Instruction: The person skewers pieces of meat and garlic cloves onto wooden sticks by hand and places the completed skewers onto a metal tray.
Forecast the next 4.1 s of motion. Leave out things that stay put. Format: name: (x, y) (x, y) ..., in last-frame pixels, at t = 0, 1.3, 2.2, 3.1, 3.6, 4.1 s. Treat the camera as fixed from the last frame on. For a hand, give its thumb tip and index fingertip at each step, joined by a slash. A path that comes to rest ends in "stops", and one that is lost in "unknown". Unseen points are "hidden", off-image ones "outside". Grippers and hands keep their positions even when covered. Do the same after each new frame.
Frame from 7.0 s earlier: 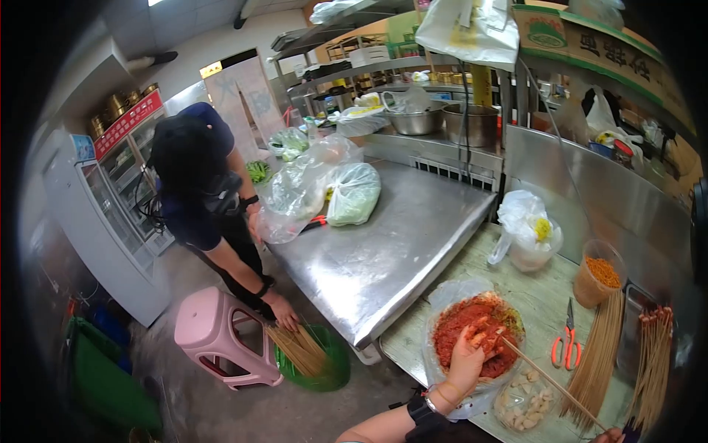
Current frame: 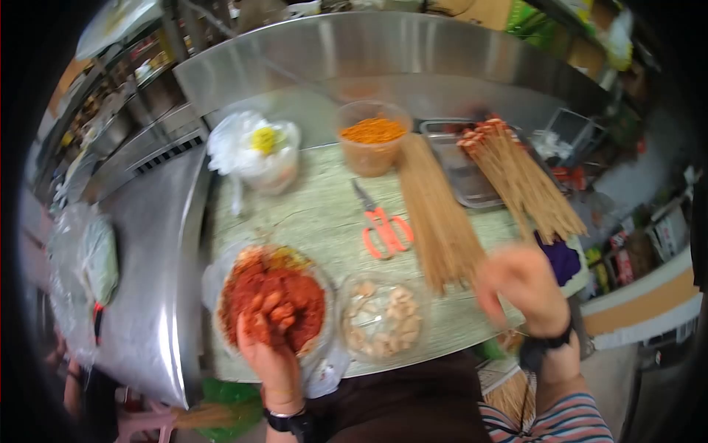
pair of wooden skewers: hidden (510, 223) (471, 317) stops
handful of red marinated meat: (263, 321) (264, 325) (217, 330) (216, 312) (221, 301) (215, 310)
left hand: (258, 317)/(257, 297) (259, 319)/(259, 297) (222, 333)/(216, 322) (219, 315)/(217, 306) (225, 308)/(225, 294) (220, 313)/(221, 299)
right hand: (505, 285)/(496, 308) (491, 218)/(484, 222) (417, 312)/(406, 325) stops

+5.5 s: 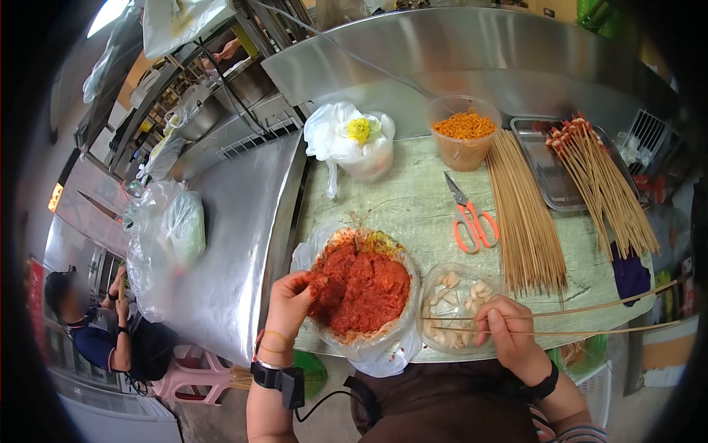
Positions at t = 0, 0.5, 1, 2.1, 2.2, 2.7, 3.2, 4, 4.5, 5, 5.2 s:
pair of wooden skewers: hidden (551, 323) (548, 322) (573, 318) (566, 311) (553, 294) (472, 333) (453, 348) (452, 364) (443, 369) (445, 367)
peeled garlic clove: hidden hidden hidden hidden hidden hidden (363, 294) (359, 279) (356, 277) (351, 278) (350, 278)
handful of red marinated meat: (319, 287) (298, 276) (311, 279) (373, 294) (371, 294) (361, 296) (362, 299) (346, 296) (343, 294) stops
left hand: (319, 283)/(320, 280) (309, 286)/(307, 273) (313, 275)/(320, 275) (377, 287)/(376, 277) (375, 290)/(374, 281) (366, 288)/(371, 281) (378, 297)/(374, 277) (349, 290)/(352, 275) (347, 289)/(349, 272) stops

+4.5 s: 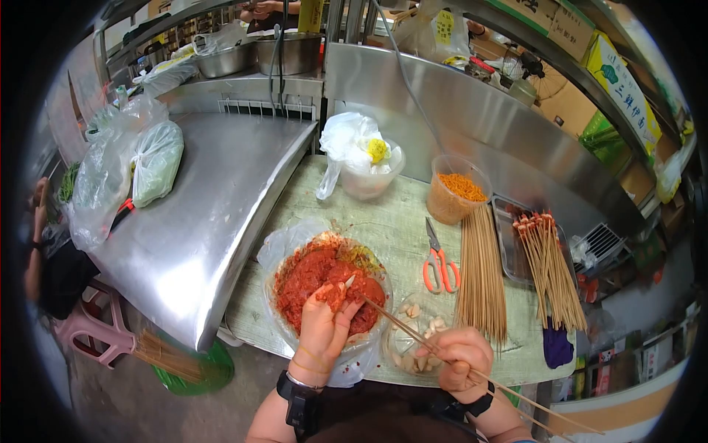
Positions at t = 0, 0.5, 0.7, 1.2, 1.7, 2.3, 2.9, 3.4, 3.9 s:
pair of wooden skewers: (465, 367) (453, 372) (456, 370) (446, 373) (452, 373) (452, 369) (445, 373) (419, 355) (492, 308)
peeled garlic clove: (350, 281) (346, 281) (346, 281) (344, 282) (346, 279) (347, 280) (344, 279) (358, 286) (399, 260)
piece of red marinated meat: hidden hidden hidden hidden (348, 289) (348, 290) (350, 290) (361, 297) (411, 267)
left hand: (338, 290)/(343, 275) (337, 290)/(341, 275) (335, 290)/(340, 275) (332, 293)/(337, 278) (333, 289)/(340, 274) (335, 289)/(341, 276) (334, 287)/(338, 273) (347, 293)/(353, 281) (338, 292)/(327, 269)
right hand: (455, 370)/(442, 351) (436, 375)/(430, 355) (435, 370)/(427, 351) (419, 368)/(414, 352) (414, 354)/(409, 346) (423, 357)/(417, 346) (408, 347)/(403, 342) (402, 334)/(387, 322) (529, 323)/(517, 316)

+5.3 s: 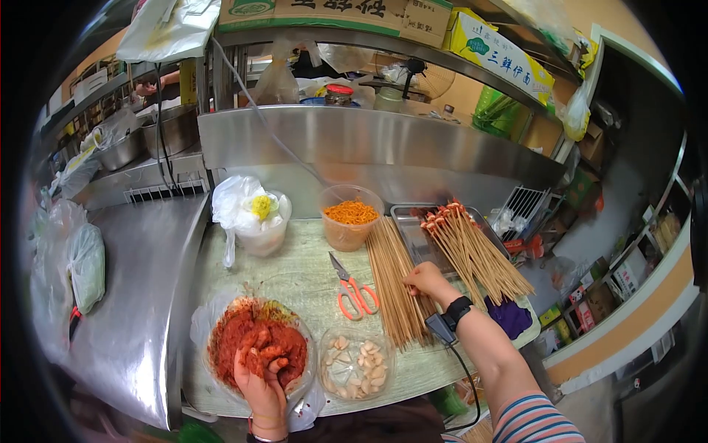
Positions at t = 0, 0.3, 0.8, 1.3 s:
pair of wooden skewers: hidden (436, 257) (437, 300) (434, 355)
handful of red marinated meat: (261, 358) (259, 358) (234, 360) (235, 373)
left hand: (253, 356)/(248, 339) (254, 355)/(250, 338) (227, 355)/(224, 333) (237, 375)/(234, 365)
right hand: (404, 281)/(411, 287) (428, 269)/(427, 272) (375, 366)/(373, 367) (396, 351)/(386, 363)

